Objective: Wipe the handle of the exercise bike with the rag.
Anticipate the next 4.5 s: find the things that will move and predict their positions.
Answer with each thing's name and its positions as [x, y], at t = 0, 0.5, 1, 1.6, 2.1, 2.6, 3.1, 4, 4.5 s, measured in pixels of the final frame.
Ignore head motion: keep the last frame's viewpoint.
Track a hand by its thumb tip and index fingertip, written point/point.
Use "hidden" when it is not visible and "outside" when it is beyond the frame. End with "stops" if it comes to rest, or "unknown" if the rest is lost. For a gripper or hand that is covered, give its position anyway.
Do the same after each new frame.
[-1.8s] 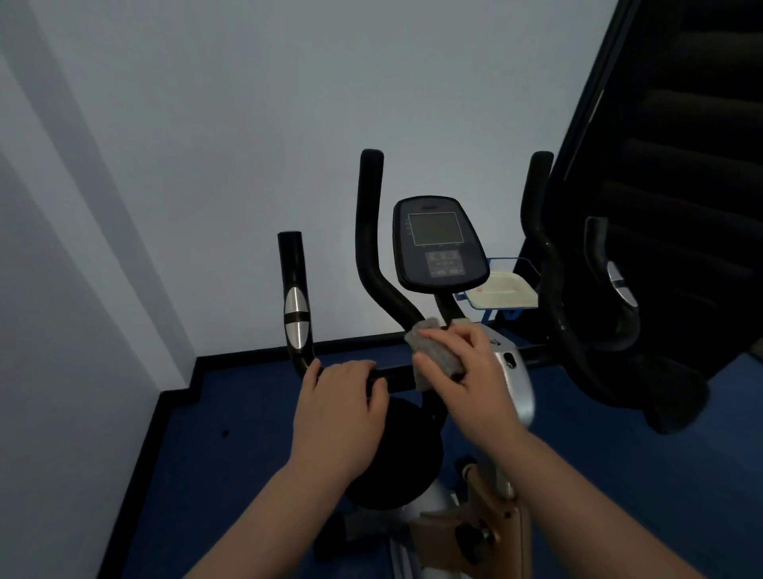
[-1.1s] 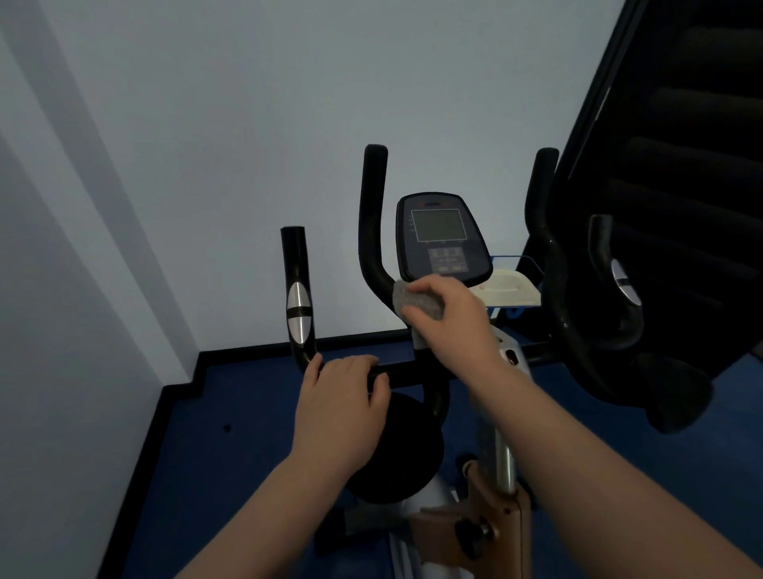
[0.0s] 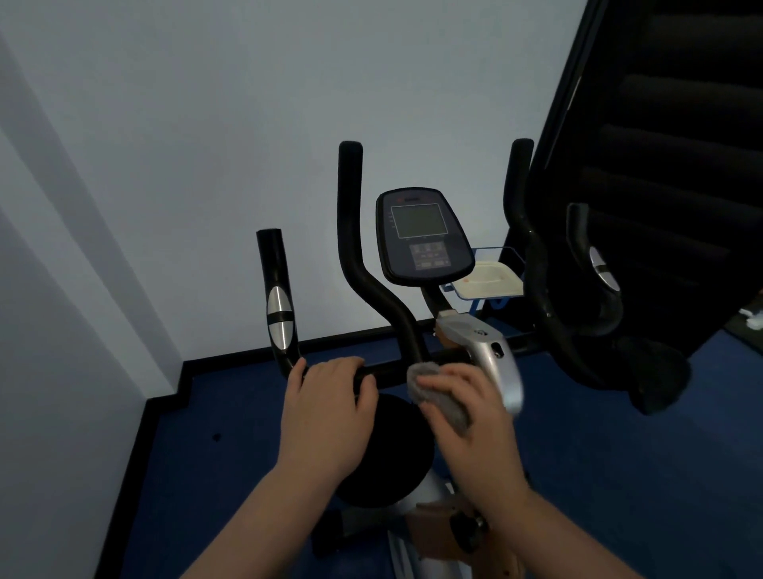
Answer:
grey rag: [435, 392] [437, 367] [422, 334] [412, 328] [439, 352] [456, 326] [447, 319] [485, 361] [490, 355]
right hand: [422, 402]/[416, 381] [428, 370]/[419, 352] [414, 341]/[403, 323] [403, 330]/[395, 307] [432, 358]/[424, 328] [472, 322]/[462, 311] [451, 307]/[449, 309] [481, 369]/[474, 340] [483, 361]/[480, 337]

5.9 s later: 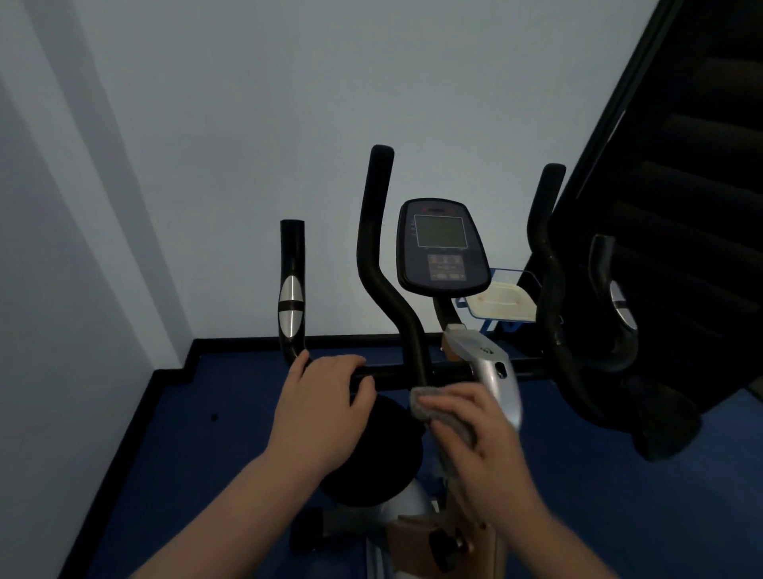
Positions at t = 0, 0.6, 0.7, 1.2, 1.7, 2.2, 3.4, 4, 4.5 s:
grey rag: [436, 409] [439, 373] [434, 368] [422, 371] [419, 352] [433, 322] [363, 377] [312, 349] [301, 271]
left hand: [369, 369]/[370, 349] [368, 368]/[370, 351] [367, 370]/[370, 351] [368, 370]/[369, 351] [368, 369]/[369, 351] [369, 368]/[370, 349] [331, 396]/[286, 353] [331, 396]/[290, 352] [335, 399]/[312, 353]
right hand: [431, 419]/[415, 398] [430, 372]/[426, 344] [425, 358]/[424, 339] [412, 369]/[408, 354] [416, 344]/[408, 328] [429, 323]/[423, 301] [366, 389]/[347, 371] [308, 354]/[299, 342] [298, 270]/[294, 261]

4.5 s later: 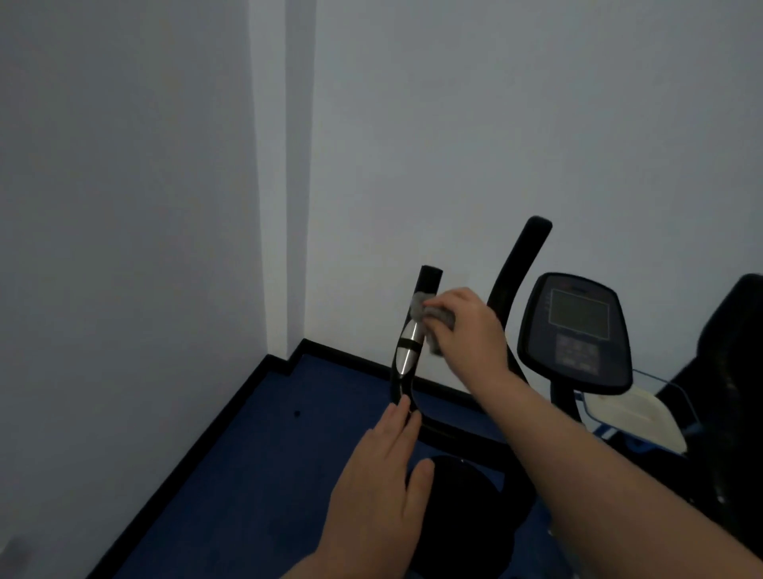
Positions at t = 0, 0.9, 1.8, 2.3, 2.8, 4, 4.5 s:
grey rag: [428, 316] [433, 296] [432, 307] [414, 299] [416, 335] [433, 407] [440, 420]
left hand: [430, 453]/[421, 400] [434, 460]/[438, 406] [434, 464]/[429, 405] [433, 464]/[414, 398] [431, 462]/[387, 401] [430, 477]/[441, 474] [430, 479]/[448, 455]
right hand: [426, 315]/[424, 305] [424, 284]/[421, 283] [429, 294]/[428, 290] [400, 299]/[400, 287] [403, 342]/[403, 325] [425, 420]/[421, 399] [429, 431]/[423, 412]

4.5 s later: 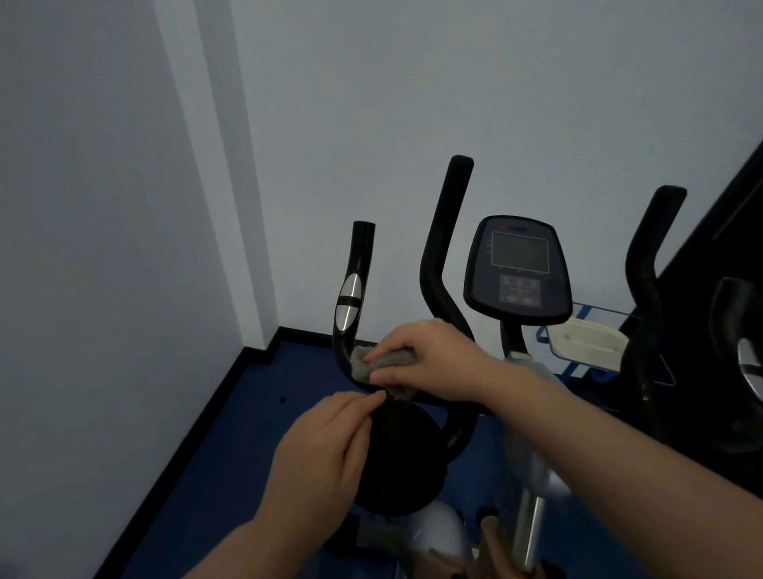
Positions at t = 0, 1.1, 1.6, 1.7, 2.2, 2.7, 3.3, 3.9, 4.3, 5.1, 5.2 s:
grey rag: [379, 364] [370, 359] [362, 350] [370, 359] [395, 369] [398, 373] [348, 346] [351, 330] [382, 370] [374, 362] [346, 341]
left hand: [366, 418]/[386, 394] [356, 405]/[379, 397] [357, 405]/[381, 398] [357, 406]/[381, 399] [356, 406]/[381, 399] [356, 405]/[381, 399] [357, 406]/[382, 398] [361, 414]/[382, 400] [334, 332]/[353, 311] [337, 287]/[361, 280] [346, 262]/[369, 246]
right hand: [367, 375]/[363, 360] [361, 368]/[358, 350] [348, 361]/[348, 340] [362, 375]/[360, 353] [388, 390]/[383, 367] [392, 389]/[387, 367] [337, 361]/[341, 344] [339, 343]/[344, 326] [371, 383]/[367, 368] [355, 377]/[361, 357] [329, 357]/[341, 340]

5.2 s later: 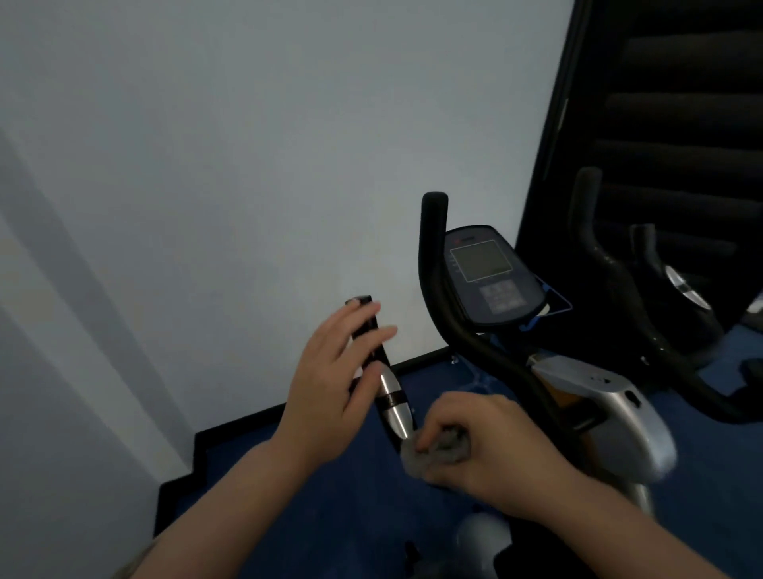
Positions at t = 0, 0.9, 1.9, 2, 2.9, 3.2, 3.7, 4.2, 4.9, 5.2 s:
grey rag: [433, 452] [379, 305] [401, 383] [429, 443] [447, 459] [437, 451] [448, 457] [468, 453] [480, 459] [455, 462]
left hand: [375, 357]/[389, 325] [348, 311]/[367, 282] [370, 338]/[357, 287] [390, 370]/[386, 316] [398, 393]/[420, 396] [398, 394]/[419, 395] [398, 394]/[419, 396] [401, 392]/[421, 393] [396, 394]/[419, 390] [402, 395]/[417, 364]
right hand: [424, 483]/[428, 455] [362, 303]/[373, 293] [383, 403]/[392, 386] [416, 461]/[420, 441] [440, 480]/[434, 453] [419, 467]/[423, 437] [426, 458]/[437, 434] [451, 466]/[454, 441] [466, 489]/[462, 461] [439, 477]/[438, 452]

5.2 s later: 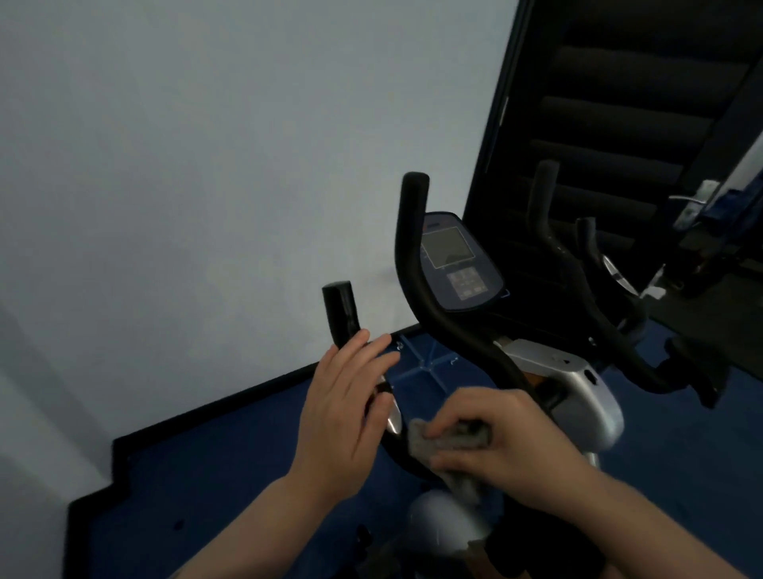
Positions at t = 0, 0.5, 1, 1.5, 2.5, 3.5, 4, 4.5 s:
grey rag: [444, 449] [369, 309] [357, 306] [354, 344] [486, 426] [446, 288] [446, 296] [432, 271]
left hand: [384, 385]/[397, 351] [331, 332]/[333, 279] [337, 339]/[322, 283] [326, 345]/[320, 294] [377, 384]/[400, 378] [389, 310]/[359, 263] [374, 308]/[339, 256] [356, 316]/[335, 256]
right hand: [428, 466]/[427, 441] [352, 306]/[360, 292] [336, 310]/[348, 308] [342, 350]/[341, 340] [479, 451]/[472, 435] [428, 281]/[429, 266] [433, 295]/[426, 283] [424, 274]/[416, 260]

